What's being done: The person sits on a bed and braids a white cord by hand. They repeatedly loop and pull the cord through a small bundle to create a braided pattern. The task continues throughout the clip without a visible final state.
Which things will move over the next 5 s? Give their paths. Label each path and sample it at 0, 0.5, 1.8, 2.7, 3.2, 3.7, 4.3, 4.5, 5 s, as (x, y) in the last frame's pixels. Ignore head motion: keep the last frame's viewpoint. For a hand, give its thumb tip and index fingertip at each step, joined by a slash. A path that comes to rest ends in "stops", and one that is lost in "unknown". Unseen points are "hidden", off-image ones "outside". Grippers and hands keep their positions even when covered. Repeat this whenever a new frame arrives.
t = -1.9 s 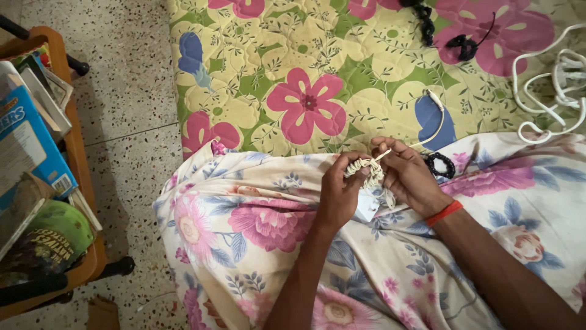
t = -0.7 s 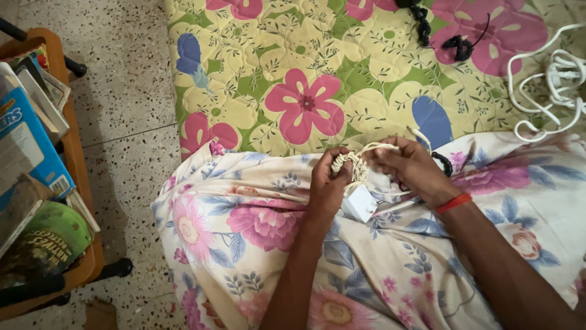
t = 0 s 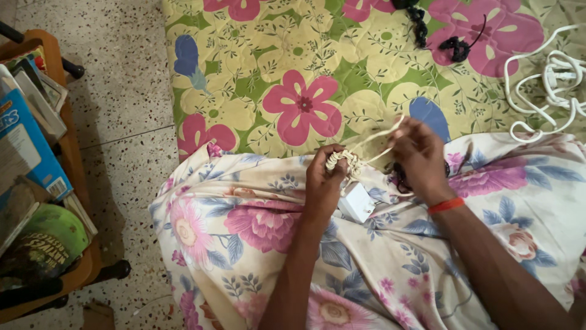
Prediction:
white charger with braided cream cord: (352, 171) (349, 169) (349, 169) (350, 170) (353, 173) (357, 174) (357, 180) (356, 182) (357, 191)
left hand: (345, 161)/(344, 150) (342, 160)/(341, 149) (341, 160)/(340, 149) (345, 161)/(344, 150) (346, 162)/(346, 152) (352, 164)/(353, 155) (348, 162)/(358, 161) (347, 160)/(352, 157) (354, 173)/(366, 157)
right hand: (397, 135)/(396, 124) (428, 127)/(430, 122) (388, 146)/(386, 143) (382, 150)/(373, 134) (362, 162)/(351, 158) (364, 160)/(358, 154) (364, 160)/(362, 152) (364, 161)/(369, 155) (364, 163)/(370, 155)

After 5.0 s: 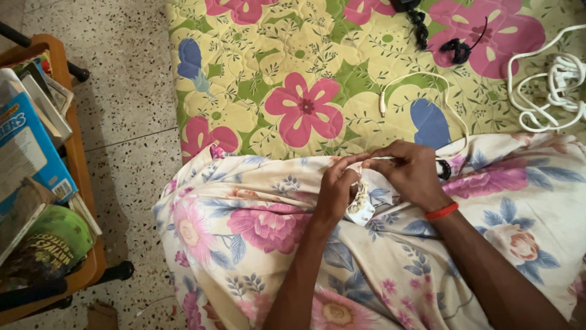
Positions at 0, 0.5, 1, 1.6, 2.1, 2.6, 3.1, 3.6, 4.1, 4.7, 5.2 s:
white charger with braided cream cord: (360, 192) (365, 193) (365, 187) (352, 185) (352, 179) (363, 178) (360, 178) (354, 180) (353, 178) (359, 179) (361, 178)
left hand: (357, 174)/(368, 159) (360, 173)/(364, 176) (358, 166)/(358, 167) (347, 165)/(348, 162) (349, 167)/(350, 156) (359, 175)/(361, 161) (355, 177)/(354, 162) (346, 169)/(342, 155) (339, 174)/(344, 158) (347, 178)/(354, 161) (345, 181)/(355, 160)
right hand: (367, 164)/(373, 156) (372, 162)/(378, 152) (371, 174)/(378, 165) (362, 189)/(355, 179) (373, 177)/(365, 167) (362, 189)/(364, 169) (359, 186)/(364, 164) (360, 197)/(352, 165) (357, 191)/(355, 164) (358, 190)/(359, 167) (359, 188)/(361, 167)

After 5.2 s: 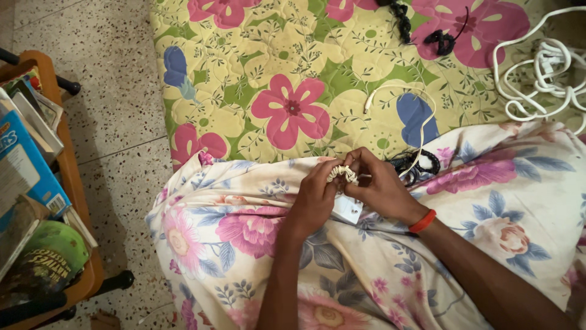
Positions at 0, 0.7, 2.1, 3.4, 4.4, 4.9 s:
white charger with braided cream cord: (347, 178) (352, 174) (336, 184) (326, 187) stops
left hand: (331, 182)/(340, 159) (352, 173)/(346, 163) (336, 168)/(335, 169) (319, 169)/(318, 173) (321, 162)/(320, 168) (324, 160)/(323, 170)
right hand: (346, 188)/(347, 166) (348, 173)/(349, 162) (370, 157)/(357, 163) (376, 168)/(378, 169) (375, 160)/(371, 159) (429, 115)/(446, 95)

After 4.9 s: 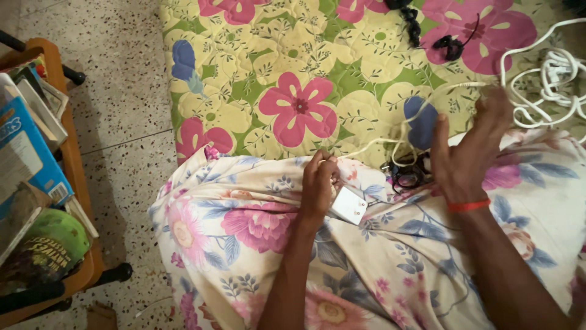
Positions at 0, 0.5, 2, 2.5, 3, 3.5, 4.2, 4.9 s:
white charger with braided cream cord: (336, 186) (345, 188) (353, 179) (350, 177) (348, 173) (354, 171) (353, 171) (342, 172)
left hand: (334, 159)/(332, 168) (348, 162)/(349, 173) (347, 167)/(351, 151) (342, 169)/(344, 153) (355, 168)/(350, 157) (351, 168)/(350, 153) (346, 167)/(347, 152) (335, 164)/(328, 150)
right hand: (441, 117)/(460, 98) (364, 165)/(364, 160) (366, 176)/(361, 164) (362, 181)/(357, 171) (357, 184)/(361, 183) (361, 180)/(356, 167) (358, 183)/(358, 161) (374, 185)/(372, 175)

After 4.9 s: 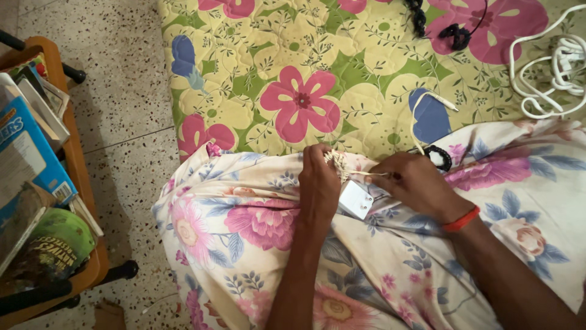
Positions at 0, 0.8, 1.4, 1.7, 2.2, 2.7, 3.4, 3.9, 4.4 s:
white charger with braided cream cord: (341, 169) (345, 168) (349, 169) (349, 169) (355, 167) (350, 170) (345, 179) stops
left hand: (334, 161)/(325, 147) (335, 165)/(328, 148) (339, 170)/(338, 152) (334, 171)/(339, 150) (344, 177)/(352, 152) (339, 171)/(347, 156) (342, 168)/(340, 164) (344, 182)/(348, 162) (356, 178)/(348, 173)
right hand: (373, 181)/(371, 171) (353, 188)/(352, 194) (353, 178)/(351, 171) (353, 179)/(355, 156) (351, 171)/(354, 149) (351, 181)/(352, 157) (355, 183)/(340, 168) (354, 167)/(352, 165) (375, 148)/(358, 163)

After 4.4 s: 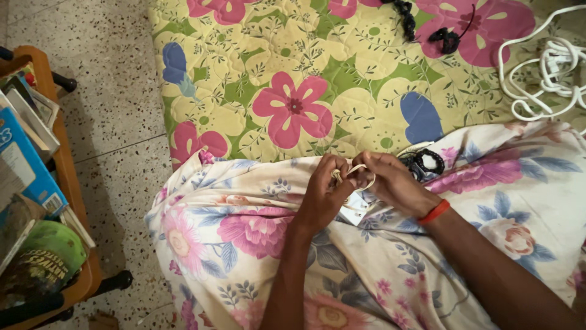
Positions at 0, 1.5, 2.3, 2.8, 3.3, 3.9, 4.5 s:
white charger with braided cream cord: (344, 183) (353, 186) (337, 192) (332, 189) (336, 186) (340, 176) (352, 184)
left hand: (351, 181)/(342, 177) (360, 195)/(358, 185) (334, 185)/(336, 179) (335, 177)/(331, 168) (337, 162)/(334, 162) (317, 158)/(324, 153) (345, 168)/(349, 162)
right hand: (368, 151)/(352, 166) (448, 97)/(446, 113) (342, 170)/(334, 153) (402, 129)/(391, 122) (449, 116)/(448, 85) (358, 157)/(358, 151) (368, 150)/(380, 142)

